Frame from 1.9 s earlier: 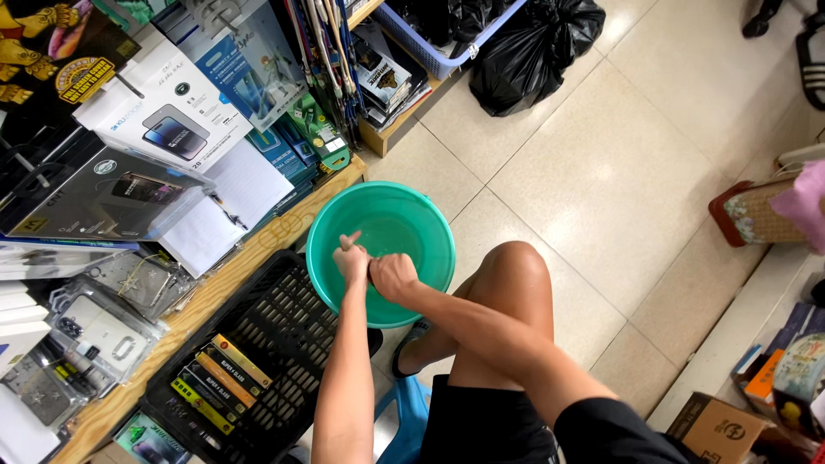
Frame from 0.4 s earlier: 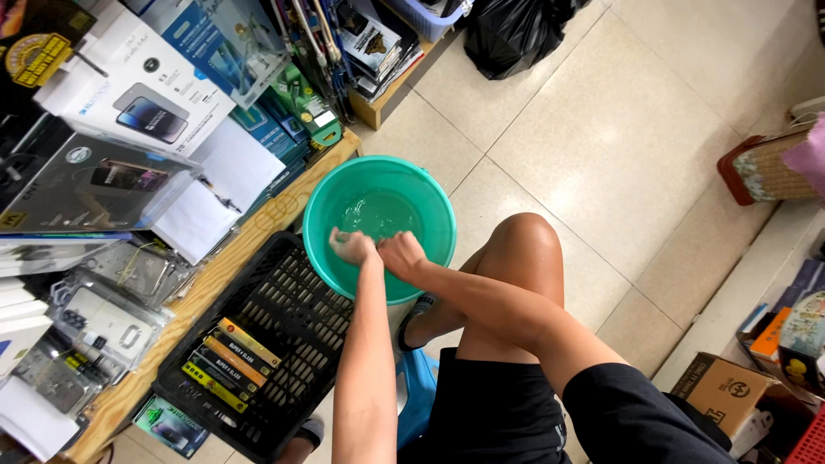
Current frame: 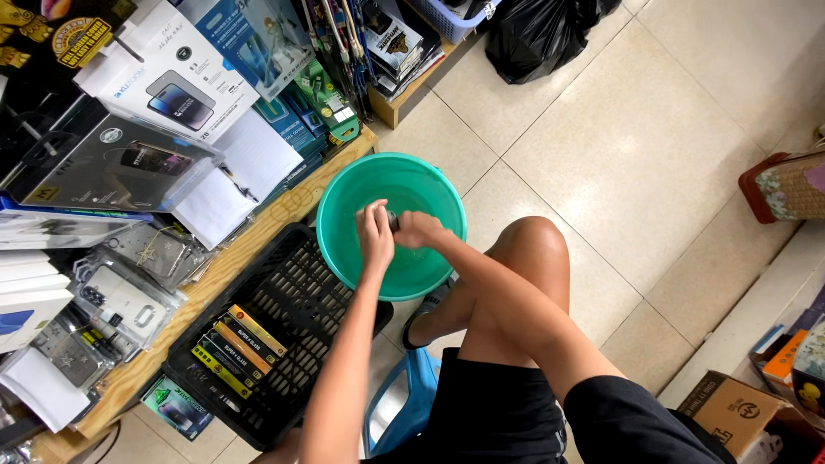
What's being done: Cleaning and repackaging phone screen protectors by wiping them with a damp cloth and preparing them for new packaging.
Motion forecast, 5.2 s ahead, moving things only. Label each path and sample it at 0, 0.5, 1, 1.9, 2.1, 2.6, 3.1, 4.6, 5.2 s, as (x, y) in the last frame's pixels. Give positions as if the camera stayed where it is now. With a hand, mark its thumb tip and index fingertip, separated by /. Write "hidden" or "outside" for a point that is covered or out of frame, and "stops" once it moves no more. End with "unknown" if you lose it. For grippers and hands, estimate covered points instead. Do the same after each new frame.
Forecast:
grey cleaning cloth: (393, 223) (383, 245) (388, 238) (386, 236) (390, 227) (365, 287) (400, 241) (191, 361) (189, 351)
green plastic bucket: (391, 226) (391, 226) (391, 226) (391, 226) (391, 226) (371, 243) (394, 195) (406, 166) (406, 166)
left hand: (379, 207)/(385, 204) (379, 246)/(384, 231) (378, 240)/(383, 241) (400, 246)/(392, 243) (388, 243)/(358, 220) (347, 341)/(345, 324) (291, 406)/(303, 398) (214, 402)/(207, 383) (190, 365)/(180, 349)
right hand: (391, 238)/(404, 233) (375, 275)/(390, 261) (398, 235)/(403, 239) (385, 220)/(384, 215) (400, 234)/(407, 222) (344, 306)/(368, 275) (407, 262)/(399, 238) (181, 338)/(207, 342) (171, 344)/(167, 340)

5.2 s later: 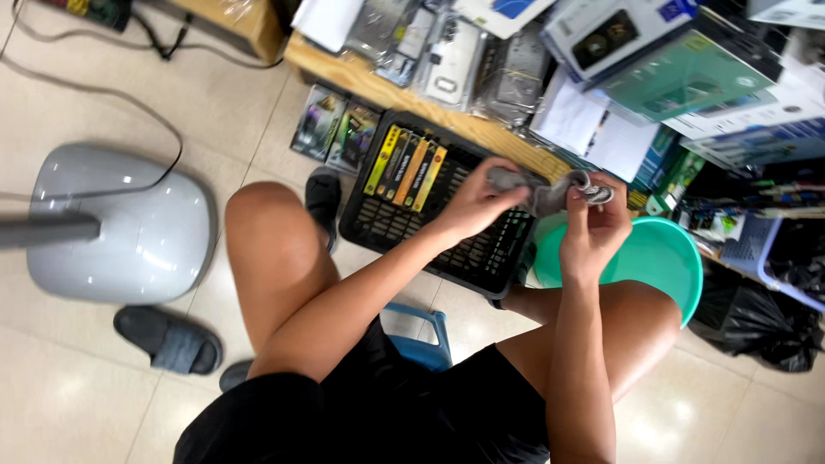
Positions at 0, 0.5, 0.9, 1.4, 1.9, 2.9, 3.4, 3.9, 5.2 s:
grey cleaning cloth: (550, 193) (541, 204) (563, 203) (555, 213) (527, 188) (518, 219) (535, 216) (494, 198) (516, 180)
left hand: (526, 193)/(518, 171) (536, 238)/(542, 215) (541, 212)/(539, 211) (523, 219)/(513, 214) (502, 161)/(496, 166) (509, 182)/(505, 177) (536, 238)/(539, 217) (492, 200)/(501, 170) (481, 142)/(470, 112)
right hand: (574, 185)/(578, 182) (527, 205)/(543, 208) (582, 200)/(578, 209) (620, 196)/(592, 188) (499, 215)/(534, 176) (560, 218)/(568, 188) (599, 183)/(582, 183) (583, 194)/(511, 175) (580, 194)/(581, 191)

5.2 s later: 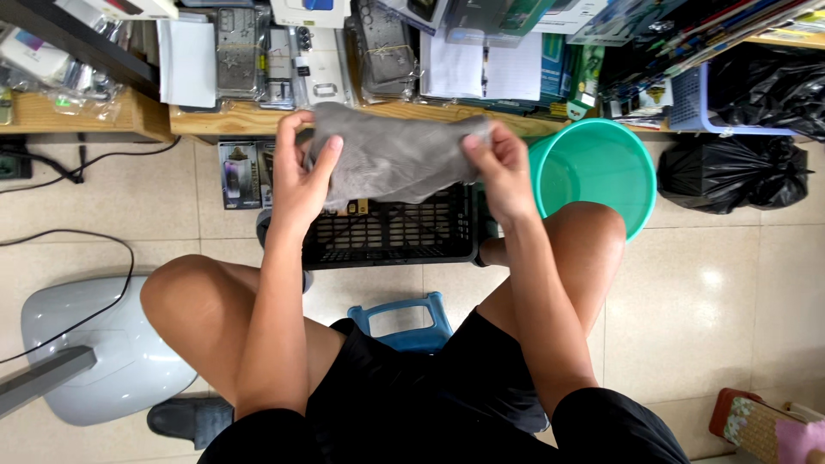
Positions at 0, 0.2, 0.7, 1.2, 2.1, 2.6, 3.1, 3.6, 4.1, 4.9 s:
grey cleaning cloth: (397, 156) (411, 146) (409, 141) (399, 138) (432, 125) (463, 128) (480, 137) (488, 160) (483, 140) (425, 125)
left hand: (339, 139)/(320, 115) (318, 133)/(296, 113) (305, 123)/(293, 90) (281, 123)/(289, 105) (366, 176)/(358, 126) (359, 162)/(316, 104) (358, 154)/(329, 117) (396, 176)/(417, 195) (385, 155)/(391, 165) (308, 119)/(322, 129)
right hand: (465, 140)/(467, 136) (500, 124)/(501, 126) (529, 106)/(525, 121) (506, 128)/(506, 111) (574, 113)/(564, 121) (596, 114)/(590, 122) (612, 108)/(598, 114) (576, 108)/(564, 110) (603, 105)/(592, 104) (557, 107)/(550, 131)

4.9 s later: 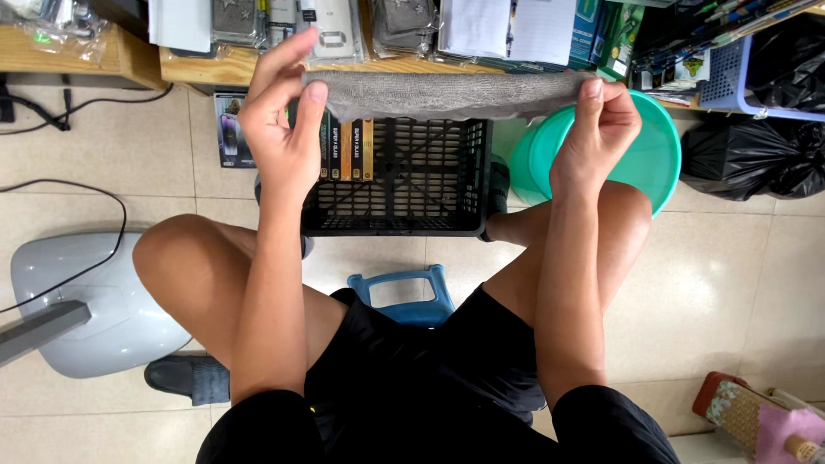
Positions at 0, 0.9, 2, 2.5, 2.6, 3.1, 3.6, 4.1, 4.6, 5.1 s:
grey cleaning cloth: (449, 95) (440, 87) (441, 104) (430, 96) (431, 106) (431, 115) (427, 119) (400, 123) (433, 123) (430, 172)
left hand: (317, 81)/(333, 93) (309, 79)/(323, 66) (328, 72)/(326, 50) (348, 85)/(335, 58) (385, 103)/(377, 79) (425, 136)/(425, 103) (409, 114)/(413, 103) (355, 91)/(359, 85) (387, 105)/(378, 77) (442, 158)/(440, 138)
right hand: (597, 82)/(584, 110) (573, 93)/(579, 85) (594, 79)/(599, 87) (517, 82)/(527, 83) (478, 98)/(495, 105) (445, 122)/(443, 119) (452, 120)/(459, 100) (440, 138)/(449, 136) (490, 104)/(497, 87) (436, 142)/(464, 110)

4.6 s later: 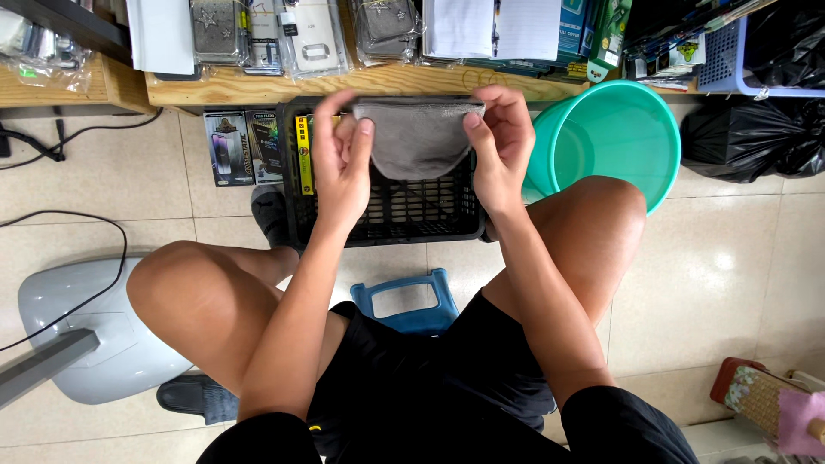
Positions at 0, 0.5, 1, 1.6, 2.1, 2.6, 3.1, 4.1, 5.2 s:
grey cleaning cloth: (416, 137) (417, 187) (406, 155) (396, 138) (407, 139) (373, 117) (378, 147) (415, 140) (429, 113)
left hand: (368, 123)/(357, 95) (428, 171)/(424, 152) (405, 157)/(394, 159) (386, 143)/(379, 142) (381, 139)/(369, 133) (373, 115)/(364, 115) (354, 110)/(339, 114) (384, 115)/(390, 133) (507, 118)/(451, 59)
right hand: (473, 114)/(479, 96) (421, 156)/(447, 122) (438, 110)/(431, 101) (437, 110)/(418, 112) (468, 109)/(475, 104) (401, 182)/(388, 124) (386, 169)/(380, 129) (470, 102)/(464, 107) (501, 169)/(456, 94)

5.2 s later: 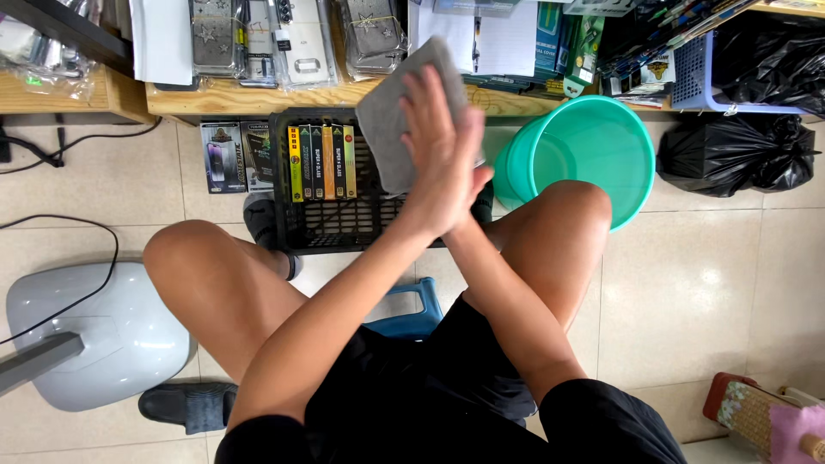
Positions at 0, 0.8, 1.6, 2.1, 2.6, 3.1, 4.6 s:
grey cleaning cloth: (402, 116) (530, 105) (509, 113) (505, 116) (433, 147) (361, 176) (389, 161)
yellow tempered glass box: hidden (347, 151) (361, 157) (393, 149) (384, 102) (370, 86) (339, 119)
left hand: (466, 116)/(423, 69) (380, 184)/(368, 173) (367, 186)/(369, 176) (404, 185)/(404, 182) (375, 147)/(343, 100) (318, 135)/(350, 103) (334, 115)/(285, 84)
right hand: (470, 168)/(429, 101) (587, 119)/(548, 84) (564, 132)/(530, 101) (575, 138)/(528, 99) (431, 151)/(434, 147) (355, 225)/(343, 163) (366, 182)/(390, 120)

